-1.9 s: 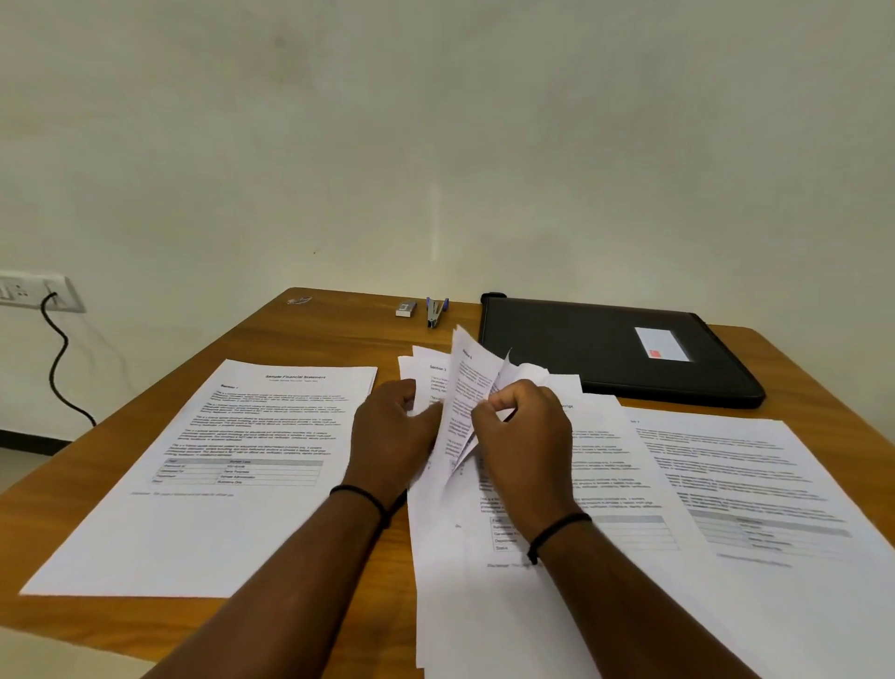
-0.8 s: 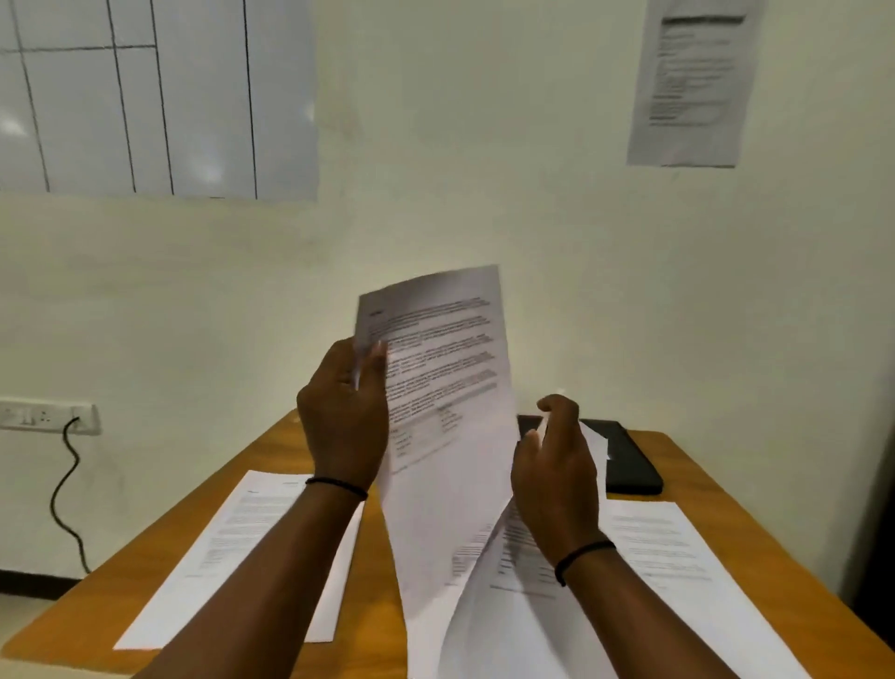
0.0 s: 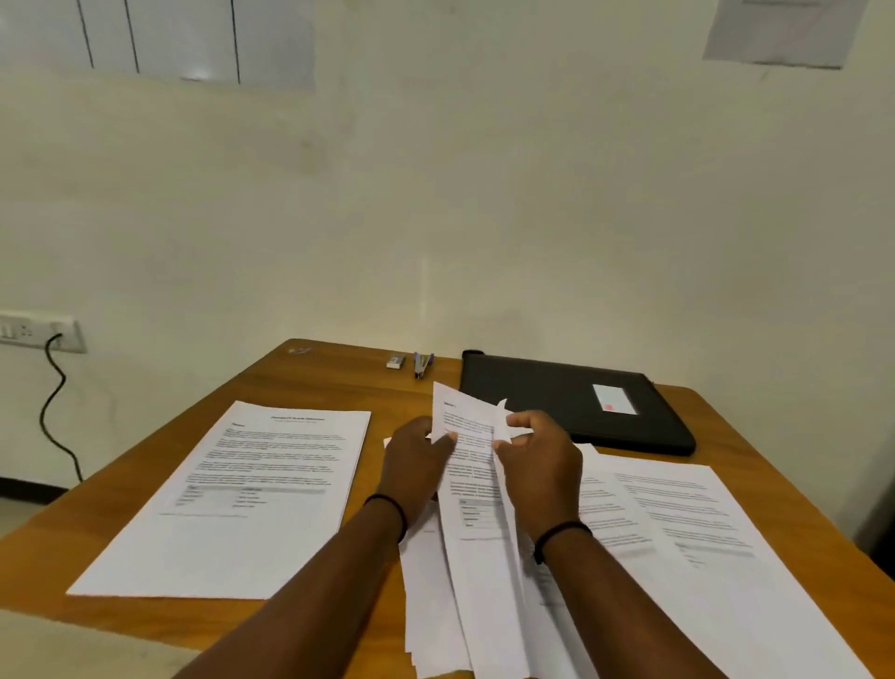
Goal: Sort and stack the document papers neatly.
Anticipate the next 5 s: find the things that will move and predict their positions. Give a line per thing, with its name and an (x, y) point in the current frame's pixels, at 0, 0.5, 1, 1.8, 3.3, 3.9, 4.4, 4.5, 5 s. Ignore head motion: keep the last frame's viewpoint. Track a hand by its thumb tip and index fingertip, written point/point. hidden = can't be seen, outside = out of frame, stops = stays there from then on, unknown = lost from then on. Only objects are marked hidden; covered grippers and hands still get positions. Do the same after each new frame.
left hand: (453, 431)/(456, 428) (459, 430)/(473, 444) (466, 440)/(475, 444) (430, 433)/(423, 457) (435, 433)/(427, 402) (443, 430)/(437, 426) (451, 435)/(445, 457) (438, 412)/(454, 415) (433, 463)/(408, 435)
right hand: (501, 438)/(511, 418) (480, 430)/(481, 441) (482, 434)/(481, 436) (479, 454)/(472, 469) (473, 435)/(476, 458) (469, 436)/(473, 437) (457, 434)/(472, 436) (448, 432)/(472, 434) (443, 436)/(471, 444)

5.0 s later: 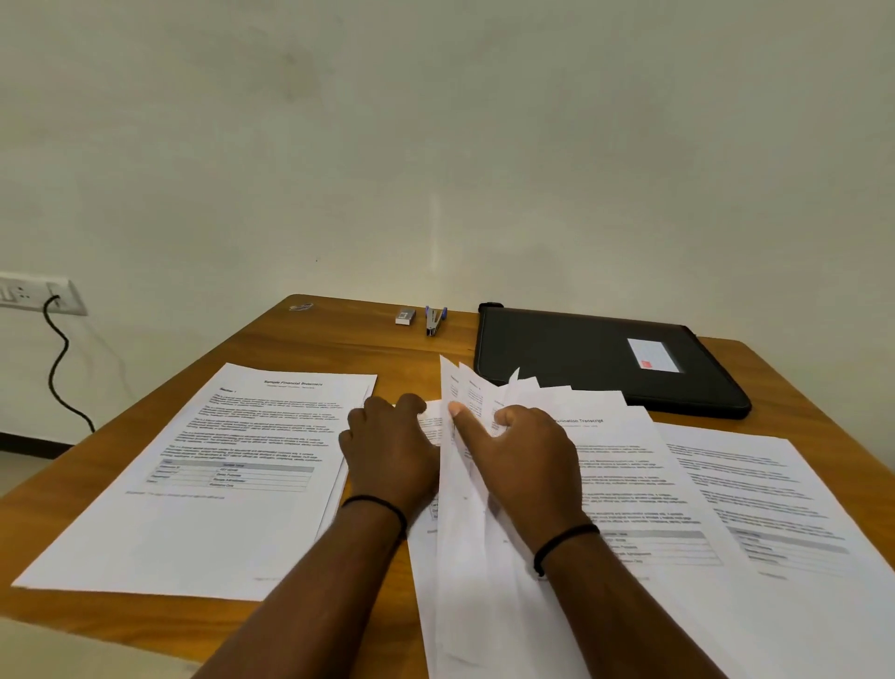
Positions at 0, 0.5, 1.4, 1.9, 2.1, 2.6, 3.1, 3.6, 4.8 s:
loose bunch of printed papers: (510, 518) (510, 521) (511, 517) (509, 519) (519, 519) (522, 521) (536, 524) stops
left hand: (447, 432)/(419, 400) (435, 435)/(386, 423) (455, 416)/(417, 364) (453, 422)/(434, 384) (482, 398)/(462, 398) (477, 418)/(485, 438) (482, 438)/(501, 437) (501, 432)/(482, 445) (478, 421)/(459, 444)
right hand: (458, 404)/(491, 411) (457, 422)/(487, 417) (483, 421)/(497, 405) (518, 413)/(511, 397) (513, 406)/(520, 384) (521, 402)/(516, 394) (548, 403)/(549, 429) (545, 416)/(551, 441) (546, 403)/(546, 437)

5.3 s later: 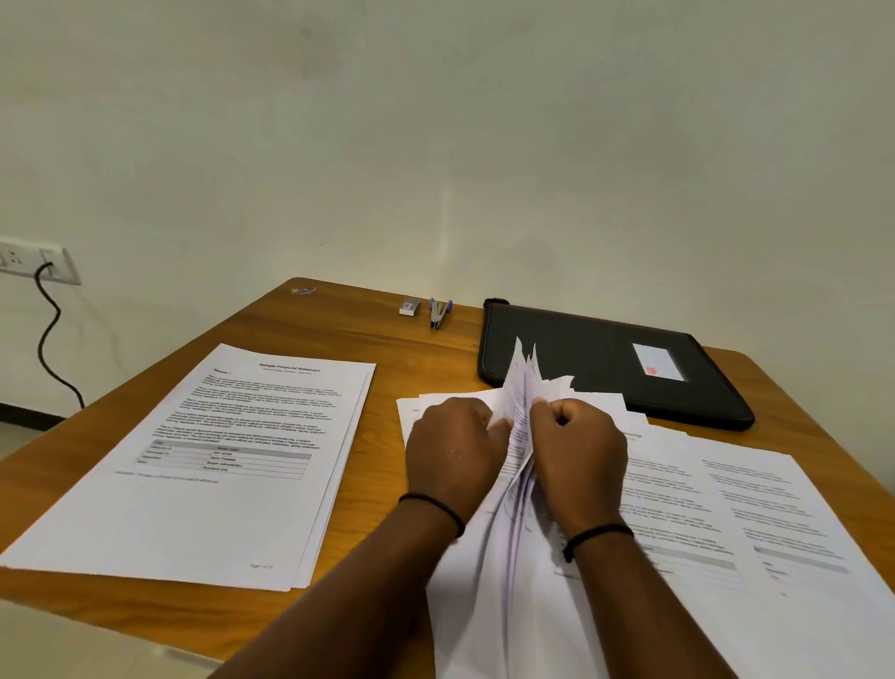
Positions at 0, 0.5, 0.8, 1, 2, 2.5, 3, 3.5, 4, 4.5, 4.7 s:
loose bunch of printed papers: (531, 525) (520, 524) (515, 517) stops
left hand: (509, 406)/(488, 442) (495, 386)/(516, 408) (486, 378)/(501, 416) (477, 378)/(494, 413) (472, 397)/(482, 404) (492, 396)/(489, 400) (490, 405)/(490, 391) (493, 380)/(503, 393) (504, 414)/(517, 415) (486, 406)/(503, 404) (490, 401)/(504, 406)
right hand: (543, 395)/(541, 436) (523, 395)/(524, 433) (496, 401)/(500, 442) (494, 404)/(495, 443) (509, 402)/(529, 381) (505, 397)/(533, 369) (507, 404)/(515, 411) (505, 389)/(515, 389) (527, 391)/(527, 409) (558, 395)/(553, 406) (552, 395)/(551, 403)

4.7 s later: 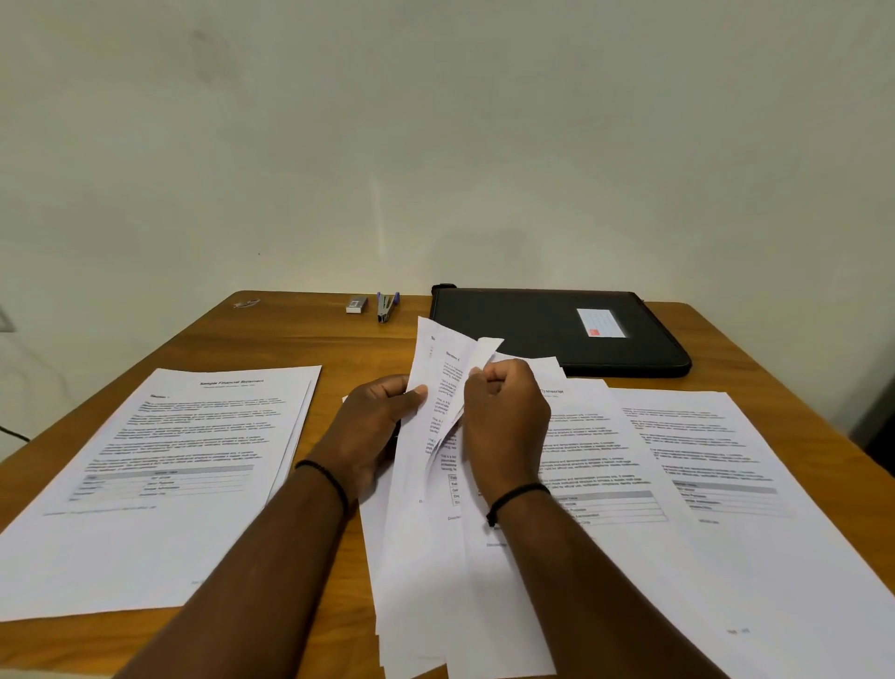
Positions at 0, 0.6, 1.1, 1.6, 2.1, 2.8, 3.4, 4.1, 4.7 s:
loose bunch of printed papers: (461, 487) (459, 487) (465, 493) (466, 495) (461, 487) (427, 425) (575, 368) (511, 485) (526, 492)
single printed sheet: hidden hidden hidden hidden hidden hidden (449, 517) (430, 538) (429, 568)
left hand: (424, 385)/(440, 388) (433, 399)/(438, 379) (435, 378)/(470, 397) (396, 407)/(369, 427) (407, 391)/(389, 420) (304, 186)/(326, 195) (419, 420)/(381, 421) (412, 425)/(405, 438) (423, 428)/(425, 441)
right hand: (484, 370)/(484, 377) (478, 372)/(504, 339) (454, 359)/(474, 365) (474, 372)/(476, 375) (457, 370)/(459, 392) (462, 243)/(460, 230) (632, 149)/outside (435, 397)/(436, 383) (421, 396)/(452, 412)

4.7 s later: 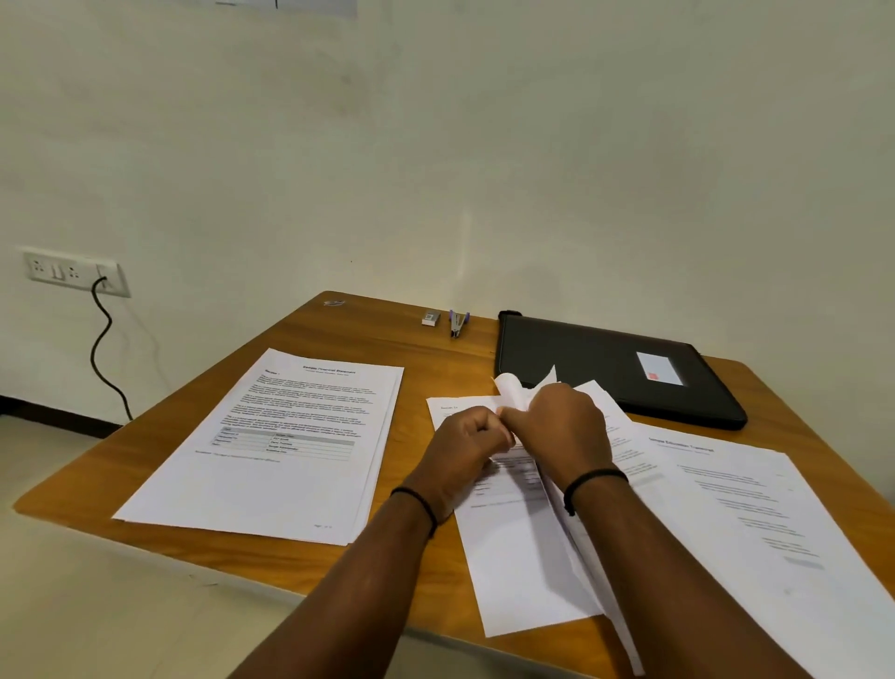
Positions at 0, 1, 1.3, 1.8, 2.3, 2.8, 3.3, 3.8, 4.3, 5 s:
loose bunch of printed papers: (594, 504) (595, 508) (549, 495) (539, 479) (500, 416) (498, 380) (589, 350) (585, 403) (572, 393) (476, 465)
printed transcript title sheet: (706, 511) (706, 511) (706, 511) (706, 511) (706, 511) (706, 511) (706, 511) (706, 511) (706, 511) (695, 526)
left hand: (507, 434)/(510, 445) (489, 388)/(466, 389) (514, 412)/(518, 402) (489, 441)/(483, 403) (432, 359)/(433, 326) (435, 328)/(422, 290) (540, 276)/(518, 233) (539, 387)/(519, 343) (528, 372)/(520, 357) (433, 409)/(428, 421)
right hand: (506, 407)/(531, 424) (531, 423)/(527, 394) (517, 388)/(538, 351) (618, 438)/(603, 431) (633, 458)/(617, 452) (618, 380)/(625, 351) (674, 314)/(692, 281) (640, 422)/(664, 382) (622, 430)/(639, 398) (693, 496)/(739, 515)

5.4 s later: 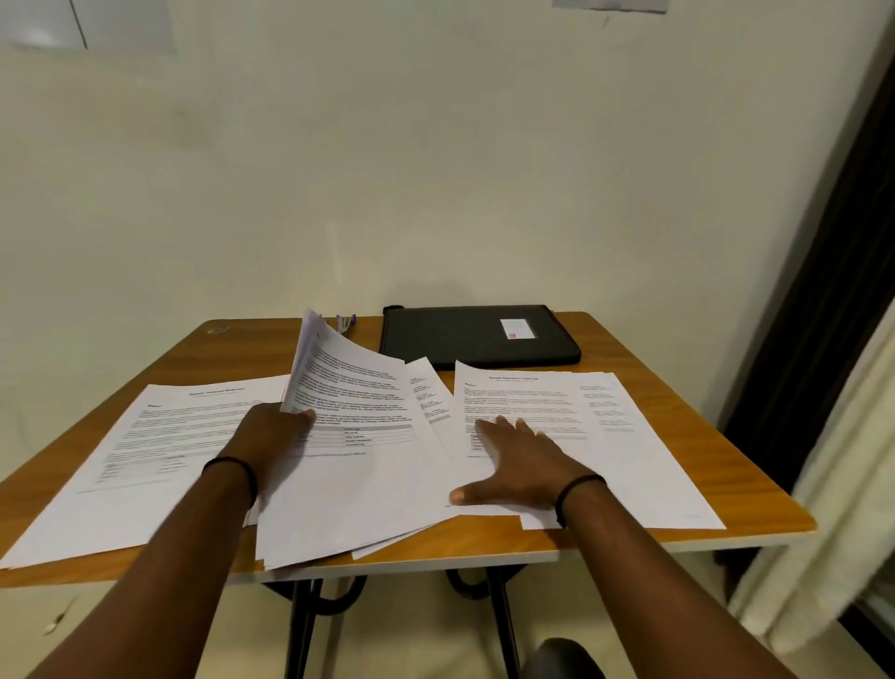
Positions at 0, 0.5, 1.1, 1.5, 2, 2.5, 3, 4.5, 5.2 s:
loose bunch of printed papers: (357, 445) (351, 447) (371, 451) (388, 443) (512, 435) (579, 446) (574, 451) (388, 385) (429, 447)
printed transcript title sheet: (526, 434) (487, 443) (387, 429) (390, 441) (512, 432) (579, 444) (574, 448) (395, 379) (432, 444)
thin stack of printed papers: (615, 445) (615, 445) (615, 445) (615, 445) (615, 445) (615, 445) (583, 457) (361, 390) (412, 450)
single printed sheet: (428, 420) (428, 420) (428, 420) (428, 420) (428, 420) (428, 420) (428, 420) hidden (419, 519)
left hand: (311, 415)/(311, 421) (304, 415)/(305, 422) (328, 396)/(340, 413) (342, 419)/(346, 402) (465, 399)/(471, 395) (528, 448)/(507, 429) (509, 443)/(496, 426) unknown
right hand: (452, 494)/(477, 417) (479, 476)/(487, 410) (364, 464)/(376, 422) (391, 426)/(413, 406) (553, 405)/(555, 400) (601, 431)/(637, 425) (599, 426)/(620, 415) (433, 356)/(433, 336) (461, 433)/(481, 423)

